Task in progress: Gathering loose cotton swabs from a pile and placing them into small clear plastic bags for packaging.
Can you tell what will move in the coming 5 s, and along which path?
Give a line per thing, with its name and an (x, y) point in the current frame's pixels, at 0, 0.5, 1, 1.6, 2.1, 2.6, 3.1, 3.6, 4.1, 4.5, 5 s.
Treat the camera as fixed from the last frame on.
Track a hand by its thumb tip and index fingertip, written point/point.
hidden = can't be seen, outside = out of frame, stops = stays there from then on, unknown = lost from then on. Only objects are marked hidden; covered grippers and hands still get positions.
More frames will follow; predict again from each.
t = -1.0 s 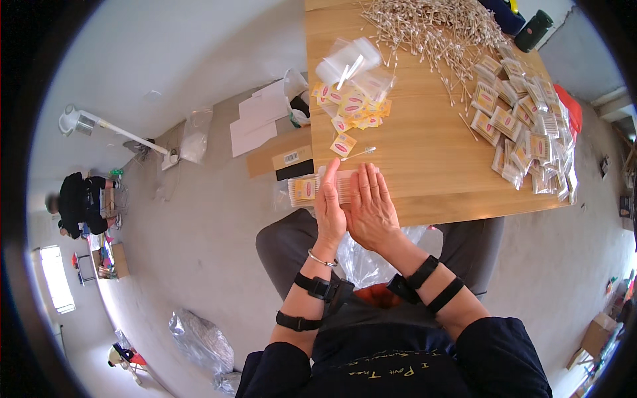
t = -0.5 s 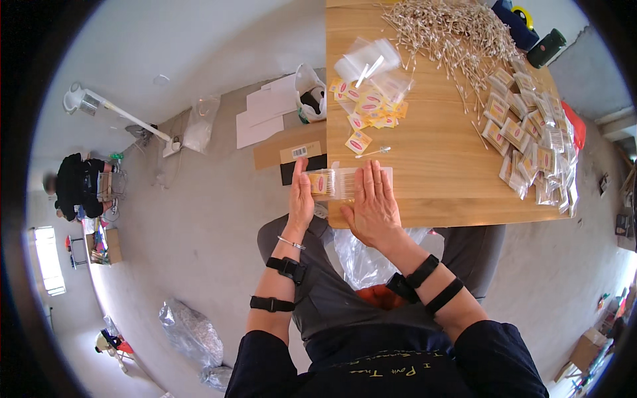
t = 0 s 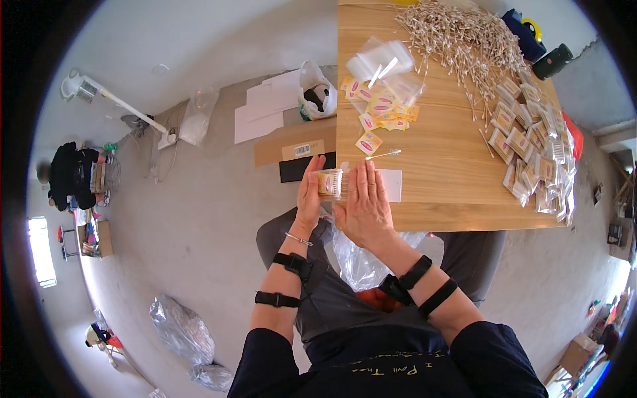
single cotton swab: (383, 154) (383, 154) (383, 154) (377, 157) (395, 191) (393, 195) (393, 192) (397, 193) hidden hidden hidden
small bunch of loose cotton swabs: hidden hidden hidden hidden (478, 118) (468, 104) (430, 162) (428, 175) (407, 188) (412, 187) (415, 194)
left hand: (311, 171)/(317, 155) (291, 174)/(309, 150) (295, 174)/(312, 151) (307, 170)/(301, 153) (385, 196)/(390, 186) (385, 199)/(391, 194) (389, 195)/(394, 189) (389, 194)/(396, 183) (390, 194)/(395, 180) (392, 194)/(396, 181) (420, 203)/(415, 176)
right hand: (336, 208)/(356, 169) (366, 180)/(378, 151) (350, 178)/(358, 150) (376, 168)/(379, 142) (428, 154)/(433, 140) (450, 113)/(462, 98) (418, 186)/(418, 164) (439, 177)/(439, 161) (410, 182)/(408, 172) (417, 161)/(413, 154) (413, 199)/(410, 195)

